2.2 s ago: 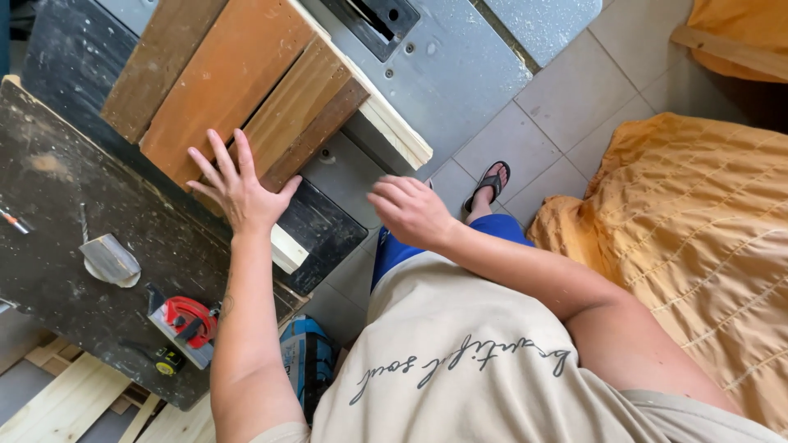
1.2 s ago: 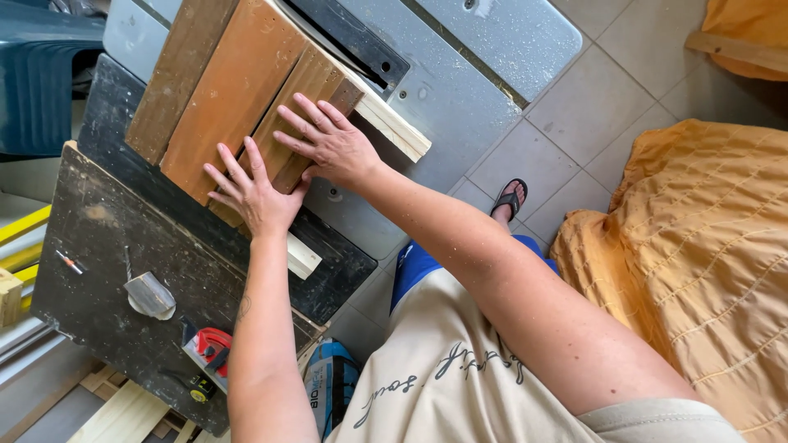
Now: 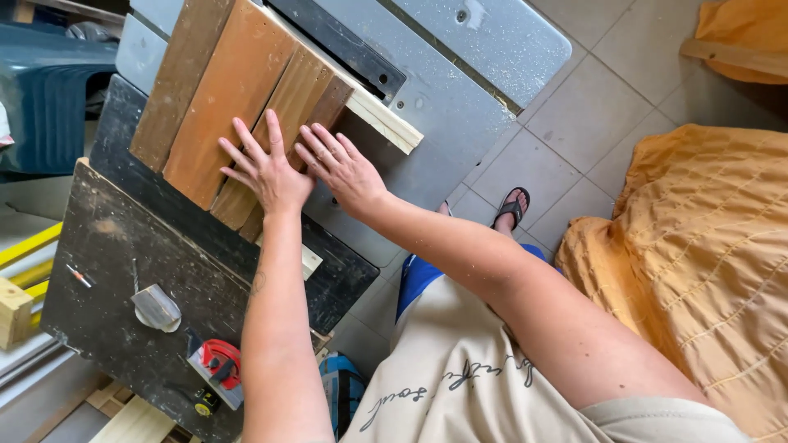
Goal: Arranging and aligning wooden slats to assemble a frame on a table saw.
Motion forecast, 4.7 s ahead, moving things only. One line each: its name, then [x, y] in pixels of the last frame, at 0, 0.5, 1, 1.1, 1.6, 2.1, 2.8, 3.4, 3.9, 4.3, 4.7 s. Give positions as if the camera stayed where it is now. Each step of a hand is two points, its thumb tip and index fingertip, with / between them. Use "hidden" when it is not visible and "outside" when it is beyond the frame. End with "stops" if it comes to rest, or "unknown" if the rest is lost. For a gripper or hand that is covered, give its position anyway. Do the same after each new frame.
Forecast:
wooden slatted frame: [256, 103] [252, 97] [249, 99] [250, 99] [246, 100] [244, 100] [238, 113] [238, 95] [229, 87] [223, 80] [217, 76]
left hand: [308, 153]/[269, 113] [301, 154]/[263, 108] [297, 153]/[261, 106] [295, 155]/[264, 106] [291, 151]/[260, 108] [293, 156]/[260, 111] [296, 162]/[260, 119] [292, 145]/[252, 102] [281, 143]/[243, 95] [272, 138]/[237, 90] [266, 134]/[232, 87]
right hand: [329, 177]/[293, 143] [329, 173]/[288, 141] [336, 169]/[284, 137] [325, 161]/[284, 136] [312, 155]/[269, 136] [312, 161]/[266, 138] [311, 174]/[264, 145] [318, 178]/[263, 129] [310, 175]/[255, 123] [305, 172]/[250, 119] [301, 170]/[244, 116]

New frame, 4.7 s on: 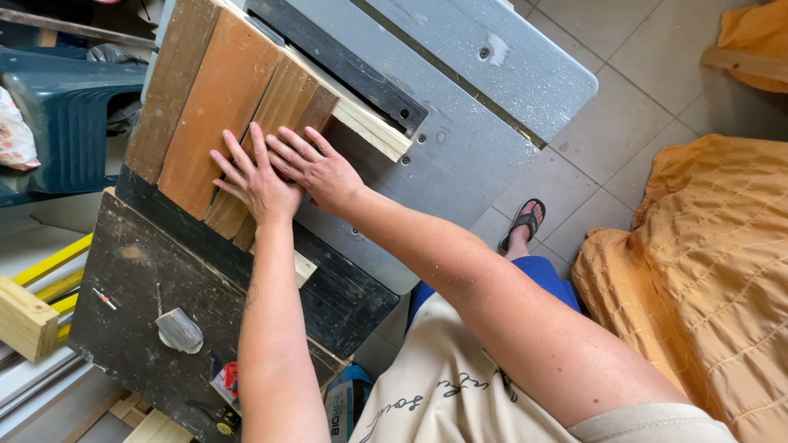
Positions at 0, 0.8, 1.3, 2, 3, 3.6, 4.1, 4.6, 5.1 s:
wooden slatted frame: [240, 113] [222, 106] [214, 102] [206, 99] [189, 89] [176, 93] [211, 172] [237, 213] [254, 223]
left hand: [287, 167]/[254, 123] [273, 155]/[237, 112] [272, 148]/[229, 105] [273, 137]/[219, 99] [244, 119]/[200, 86] [226, 116]/[187, 84] [262, 209]/[222, 178] [307, 259]/[246, 231] [291, 322]/[246, 325]
right hand: [321, 200]/[267, 152] [309, 194]/[250, 139] [305, 187]/[244, 134] [298, 182]/[235, 128] [269, 159]/[214, 117] [256, 165]/[199, 114] [297, 252]/[243, 209] [369, 263]/[371, 216] [398, 281]/[394, 250]

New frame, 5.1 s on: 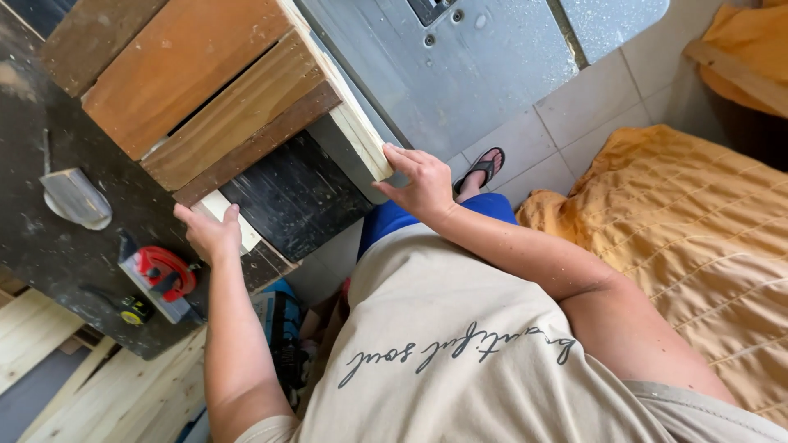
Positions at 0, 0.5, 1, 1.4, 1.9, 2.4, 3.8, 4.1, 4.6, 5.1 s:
wooden slatted frame: [207, 74] [251, 160] [302, 195] [446, 270] [787, 89] outside outside outside outside outside
left hand: [234, 212]/[177, 205] [273, 267]/[237, 265] [319, 318]/[288, 295] [377, 296]/[383, 257] [542, 239]/[529, 190] [655, 222]/[649, 206] [699, 4]/outside outside [673, 3]/outside [669, 35]/[672, 17]
right hand: [378, 185]/[383, 149] [422, 247]/[417, 202] [460, 316]/[444, 271] [491, 226]/[515, 126] outside outside outside outside outside outside

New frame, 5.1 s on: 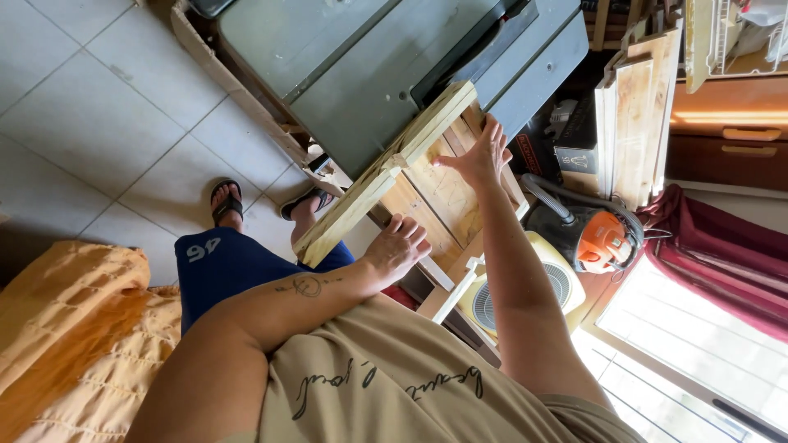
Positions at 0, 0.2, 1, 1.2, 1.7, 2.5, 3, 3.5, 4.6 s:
wooden slatted frame: [433, 207] [432, 206] [430, 205] [431, 203] [435, 198] [440, 190] [444, 185] [448, 180] [452, 173]
left hand: [406, 254]/[417, 249] [406, 254]/[417, 249] [405, 251]/[415, 248] [407, 250]/[416, 246] [410, 253]/[415, 240] [416, 243]/[421, 231] [419, 238]/[425, 225] [422, 235]/[427, 222] [426, 230]/[429, 216]
right hand: [434, 163]/[484, 117] [433, 164]/[483, 118] [430, 165]/[480, 116] [430, 163]/[480, 113] [432, 158]/[483, 110] [441, 147]/[492, 101] [446, 142]/[495, 96] [447, 139]/[499, 93] [450, 133]/[503, 87]

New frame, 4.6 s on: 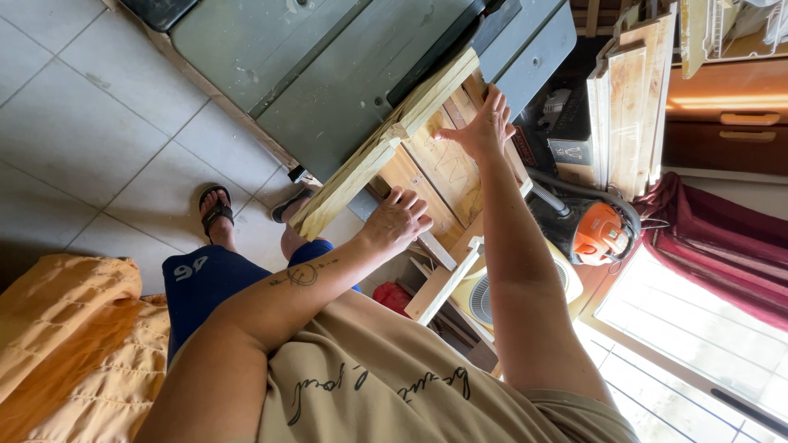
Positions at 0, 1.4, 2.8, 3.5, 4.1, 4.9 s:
wooden slatted frame: [436, 178] [443, 172] [452, 162] [458, 156] [462, 152] [467, 145]
left hand: [411, 238]/[414, 224] [415, 229]/[425, 215] [423, 220]/[435, 205] [428, 214]/[440, 199] [430, 210]/[442, 195] [432, 204]/[448, 190]
right hand: [432, 137]/[485, 88] [439, 126]/[492, 81] [450, 115]/[503, 72] [455, 111]/[507, 65] [458, 107]/[511, 61] [463, 101]/[519, 55]

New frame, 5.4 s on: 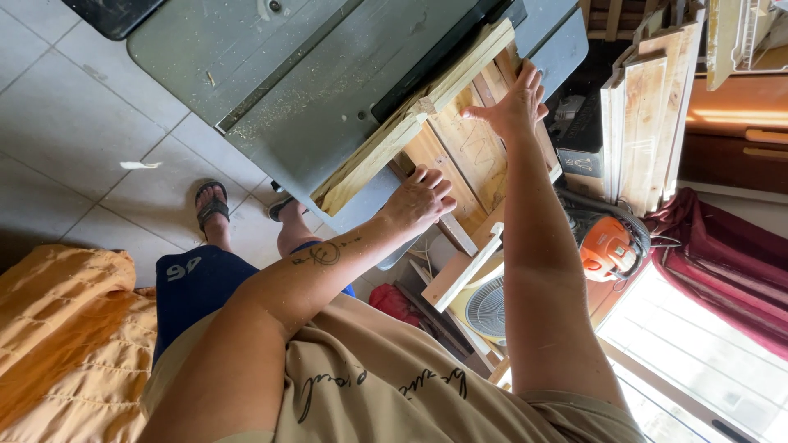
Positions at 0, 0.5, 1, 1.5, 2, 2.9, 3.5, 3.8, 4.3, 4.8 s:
wooden slatted frame: [464, 155] [470, 147] [478, 141] [481, 137] [487, 129] [499, 110] [506, 104] [514, 99] [521, 89] [529, 82]
left hand: [426, 215]/[442, 202] [431, 211]/[449, 196] [439, 207]/[456, 189] [443, 203]/[459, 189] [446, 194]/[464, 181] [478, 169]/[481, 164] [481, 162]/[493, 155] [489, 155]/[499, 149] [490, 144]/[510, 134] [501, 136]/[517, 126]
right hand: [464, 109]/[528, 63] [471, 104]/[536, 59] [478, 98]/[538, 53] [481, 93]/[544, 45] [489, 85]/[550, 35] [457, 179]/[476, 146] [464, 172]/[480, 144] [472, 164]/[486, 139] [478, 156]/[495, 129] [485, 150]/[502, 122]

